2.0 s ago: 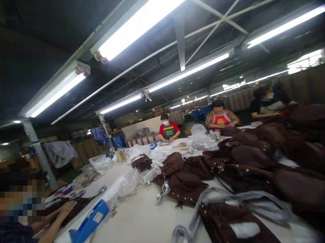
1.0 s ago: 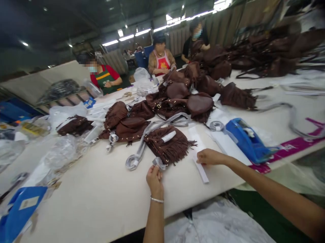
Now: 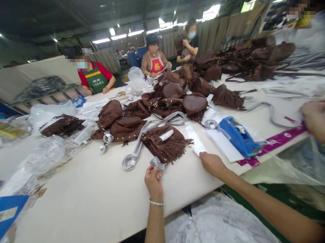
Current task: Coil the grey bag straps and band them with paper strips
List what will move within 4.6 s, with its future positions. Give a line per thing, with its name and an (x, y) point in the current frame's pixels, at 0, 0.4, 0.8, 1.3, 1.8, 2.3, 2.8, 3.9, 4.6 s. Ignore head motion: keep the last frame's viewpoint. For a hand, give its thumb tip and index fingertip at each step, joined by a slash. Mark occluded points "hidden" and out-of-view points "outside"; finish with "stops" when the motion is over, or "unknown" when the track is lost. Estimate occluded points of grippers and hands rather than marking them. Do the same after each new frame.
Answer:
white paper strip: (198, 153) (195, 153) (163, 159) (160, 161) (159, 164) (159, 164) (161, 163) (161, 165) (158, 170)
right hand: (205, 159)/(203, 159) (202, 158)/(202, 158) (167, 157)/(166, 159) (163, 158)/(163, 160) (165, 160)/(163, 163) (164, 159)/(164, 163) (165, 160)/(164, 161) (168, 166)/(162, 169) (159, 166)/(162, 164)

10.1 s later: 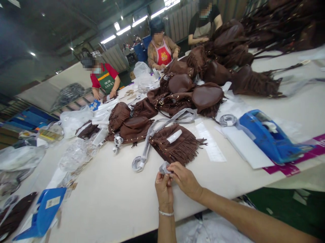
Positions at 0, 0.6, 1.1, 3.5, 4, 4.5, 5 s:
coiled grey strap: (165, 169) (168, 168) (168, 174) (168, 177) (166, 179) stops
white paper strip: (167, 171) (170, 171) (170, 176) (170, 179) (168, 179) stops
left hand: (169, 174)/(166, 169) (170, 174)/(168, 172) (172, 176)/(170, 177) (170, 178)/(169, 178) (169, 180)/(169, 181) (168, 181)/(168, 181) (166, 182)/(168, 183)

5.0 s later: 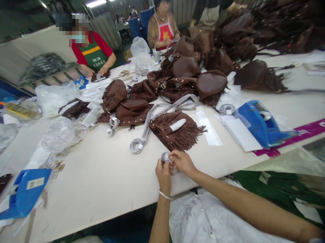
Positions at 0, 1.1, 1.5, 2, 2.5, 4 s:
left hand: (168, 161)/(169, 162) (167, 163)/(168, 165) (167, 162)/(168, 164) (168, 159)/(169, 159) (164, 158)/(166, 158) (163, 157)/(167, 159)

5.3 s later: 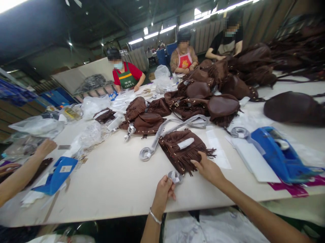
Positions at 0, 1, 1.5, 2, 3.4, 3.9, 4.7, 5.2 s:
brown fringed bag: (185, 149) (174, 149) (184, 142) stops
coiled grey strap: (174, 178) (196, 172) stops
long grey strap: (185, 122) (176, 133) (160, 144) (169, 194) hidden (122, 231) outside outside
white paper strip: (174, 179) (198, 170) stops
left hand: (173, 180)/(174, 182) (175, 170)/(175, 161) (165, 171)/(168, 166) (152, 204)/(162, 195) unknown
right hand: (193, 161)/(197, 154) (191, 133)/(192, 130) (176, 142)/(170, 143) (185, 194)/(181, 194) outside/(135, 238) (161, 154)/(156, 155) (149, 176)/(138, 175) (150, 191)/(147, 192)

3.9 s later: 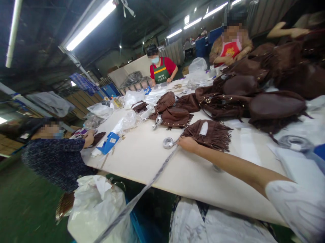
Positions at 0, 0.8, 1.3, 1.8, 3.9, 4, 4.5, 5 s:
long grey strap: (145, 189) (138, 199) (151, 207) (148, 211) (134, 189) (127, 193) (133, 190) (116, 206)
right hand: (183, 144)/(179, 144) (170, 158)/(161, 155) (169, 170)/(166, 171) (169, 169)/(166, 169) unknown

